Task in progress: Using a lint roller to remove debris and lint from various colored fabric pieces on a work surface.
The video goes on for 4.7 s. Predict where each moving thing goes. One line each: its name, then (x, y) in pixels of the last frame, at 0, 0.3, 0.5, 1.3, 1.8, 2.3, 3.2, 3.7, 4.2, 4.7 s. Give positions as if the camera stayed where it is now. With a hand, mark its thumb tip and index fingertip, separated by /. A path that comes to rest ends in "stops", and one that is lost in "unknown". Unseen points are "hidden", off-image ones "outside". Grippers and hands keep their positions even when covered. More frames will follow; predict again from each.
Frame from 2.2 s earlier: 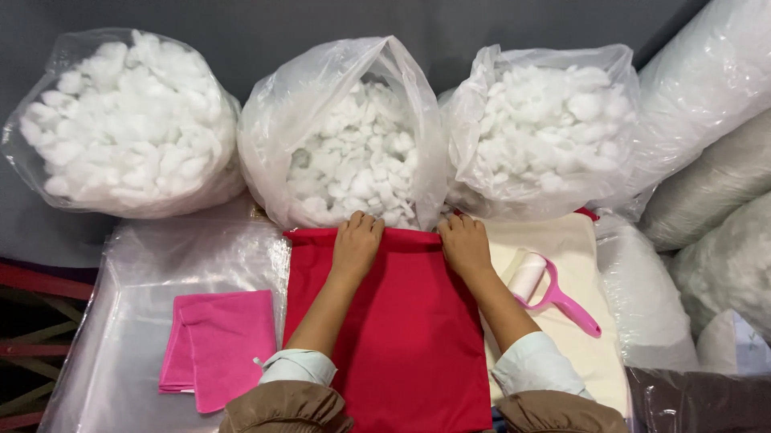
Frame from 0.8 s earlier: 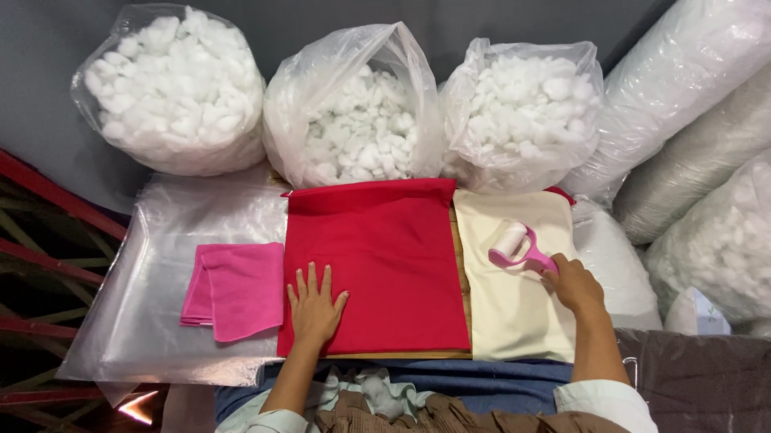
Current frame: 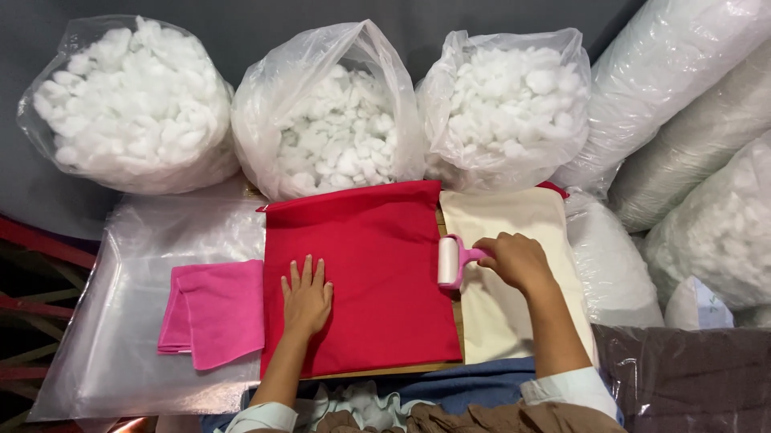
red fabric cushion cover: (359, 279) (359, 279) (359, 279) (359, 279) (359, 279) (359, 279) (359, 279) (359, 279) (360, 291) (357, 303)
pink lint roller: (463, 259) (395, 288) (461, 287) (452, 339) (479, 336) (469, 309) (461, 258) (461, 244) (399, 286) (405, 243)
left hand: (328, 284)/(320, 262) (339, 287)/(329, 264) (322, 297)/(308, 276) (319, 331)/(303, 304) (326, 336)/(305, 309) (314, 334)/(295, 309) (309, 290)/(291, 274) (320, 278)/(305, 261) (348, 306)/(342, 281) (342, 266)/(332, 248)
right hand: (481, 262)/(478, 250) (419, 294)/(414, 277) (485, 295)/(480, 281) (478, 344)/(469, 327) (506, 338)/(496, 325) (488, 312)/(486, 299) (480, 260)/(477, 250) (488, 250)/(485, 237) (423, 301)/(417, 297) (430, 248)/(426, 232)

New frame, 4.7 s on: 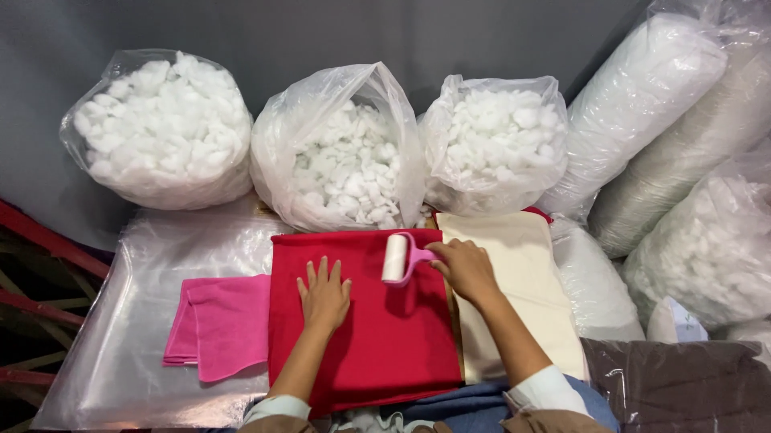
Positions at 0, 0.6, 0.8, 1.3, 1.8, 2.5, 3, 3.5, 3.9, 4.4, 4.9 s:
red fabric cushion cover: (361, 316) (361, 311) (361, 311) (356, 310) (357, 315) (388, 324) (374, 345) (376, 289) (368, 284) stops
pink lint roller: (410, 257) (397, 246) (460, 236) (485, 257) (535, 279) (535, 279) (535, 279) (535, 279) (535, 279) (527, 272) (390, 262)
left hand: (348, 281)/(338, 264) (363, 265)/(356, 245) (334, 263)/(320, 247) (351, 273)/(342, 258) (424, 238)/(427, 234) (316, 222)/(332, 217) (172, 239)/(157, 219) (269, 212)/(271, 207) (309, 229)/(282, 205) (345, 293)/(327, 271) (331, 282)/(321, 263)
right hand: (432, 262)/(428, 249) (414, 249)/(409, 239) (480, 239)/(477, 229) (508, 270)/(505, 257) (470, 309)/(473, 303) (475, 308)/(463, 293) (586, 242)/(592, 236) (464, 200)/(460, 197) (460, 223)/(466, 213) (530, 297)/(545, 296) (408, 282)/(408, 265)

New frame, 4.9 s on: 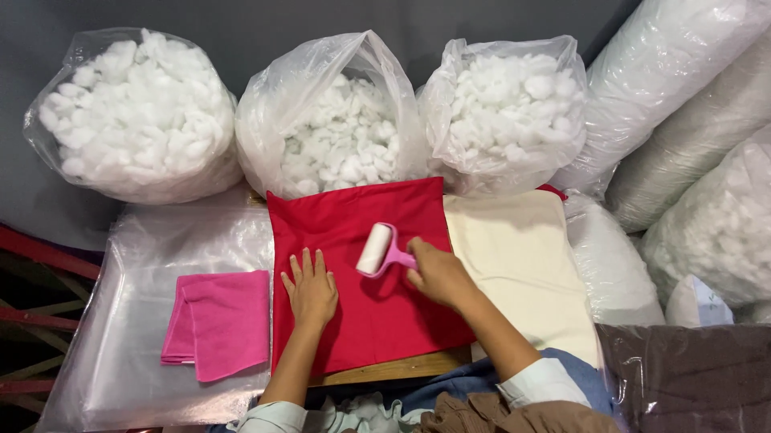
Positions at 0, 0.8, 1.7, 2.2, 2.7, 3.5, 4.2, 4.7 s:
pink lint roller: (389, 253) (452, 269) (465, 325) (490, 335) (482, 318) (428, 296) (397, 253) (396, 277)
left hand: (330, 273)/(318, 253) (331, 297)/(318, 276) (323, 335)/(306, 308) (334, 341)/(316, 314) (333, 335)/(316, 311) (339, 308)/(327, 283) (346, 275)/(333, 254) (353, 284)/(337, 264)
right hand: (409, 272)/(409, 254) (474, 272)/(469, 261) (484, 325)/(482, 320) (512, 337)/(508, 328) (510, 324)/(499, 309) (453, 296)/(443, 283) (420, 255)/(413, 245) (422, 278)/(414, 267)

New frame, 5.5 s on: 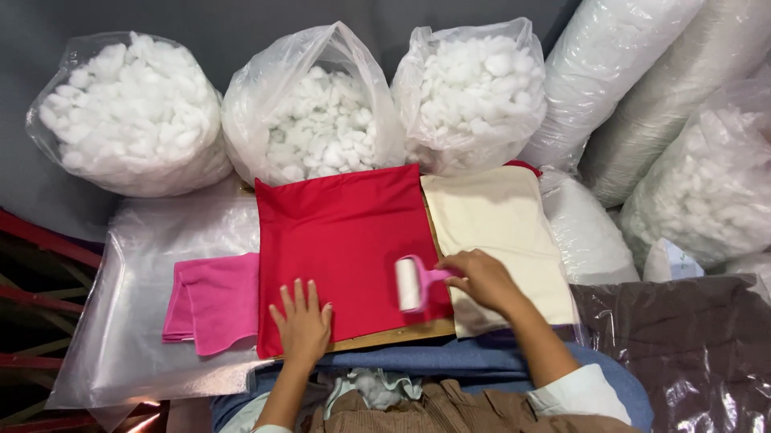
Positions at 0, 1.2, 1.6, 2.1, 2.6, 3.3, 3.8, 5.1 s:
red fabric cushion cover: (349, 257) (332, 265) (328, 267) (359, 253) (354, 207) (346, 254) (342, 246) (342, 246)
pink lint roller: (422, 280) (508, 238) (508, 238) (508, 238) (508, 238) (508, 238) (499, 237) (391, 232)
left hand: (329, 305)/(310, 282) (393, 197)/(404, 171) (400, 194)/(413, 177) (385, 178)/(382, 176) (200, 162)/(198, 151) (244, 185)/(238, 184) (300, 247)/(283, 226) (310, 254)/(297, 237)
right hand: (442, 282)/(438, 269) (418, 315)/(437, 298) (418, 308)/(415, 308) (441, 293)/(437, 275) (514, 207)/(516, 203) (422, 157)/(420, 152) (491, 234)/(507, 218) (413, 233)/(409, 220)

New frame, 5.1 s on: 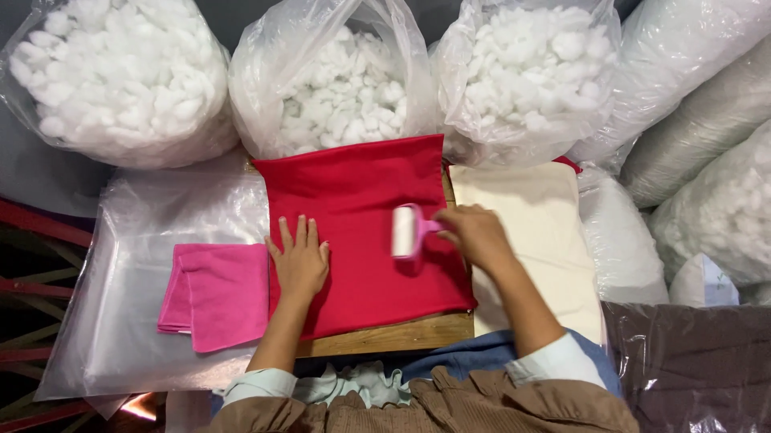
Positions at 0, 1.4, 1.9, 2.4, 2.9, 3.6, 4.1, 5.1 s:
red fabric cushion cover: (361, 236) (361, 236) (361, 236) (361, 236) (361, 236) (359, 247) (363, 262) (367, 263)
pink lint roller: (417, 230) (397, 299) (419, 300) (415, 313) (418, 301) (445, 304) (431, 283) (444, 210)
left hand: (325, 243)/(311, 222) (324, 299)/(310, 277) (321, 304)/(316, 278) (316, 322)/(300, 293) (313, 315)/(299, 288) (363, 300)/(341, 272) (334, 303)/(314, 271) (312, 235)/(292, 218)
right hand: (441, 234)/(438, 219) (427, 305)/(422, 291) (444, 306)/(443, 291) (440, 319)/(440, 306) (447, 311)/(444, 293) (471, 306)/(461, 290) (458, 286)/(451, 273) (468, 211)/(463, 198)

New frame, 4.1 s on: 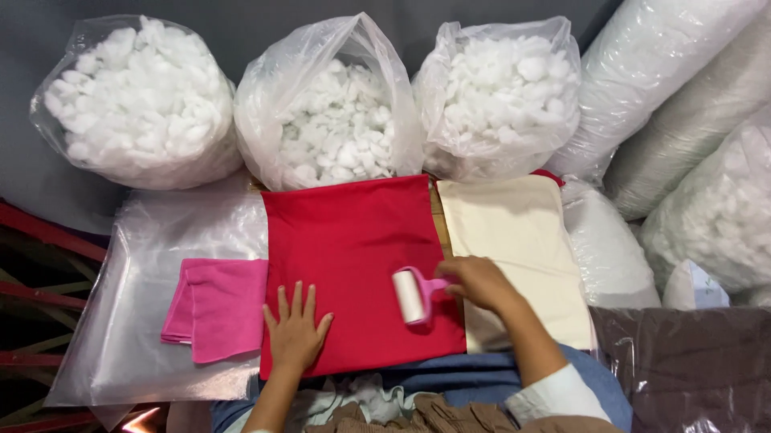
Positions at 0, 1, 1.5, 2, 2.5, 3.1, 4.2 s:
pink lint roller: (423, 291) (432, 222) (445, 205) (467, 262) (458, 297) (382, 269) (529, 225)
left hand: (332, 316)/(312, 285) (310, 251)/(291, 236) (311, 238)/(296, 222) (318, 301)/(294, 280) (333, 316)/(309, 294) (347, 282)/(330, 259) (485, 271)/(482, 247)
right hand: (448, 293)/(441, 281) (454, 222)/(450, 210) (464, 210)/(460, 196) (488, 269)/(488, 256) (477, 306)/(477, 293) (404, 273)/(401, 259) (531, 262)/(554, 238)

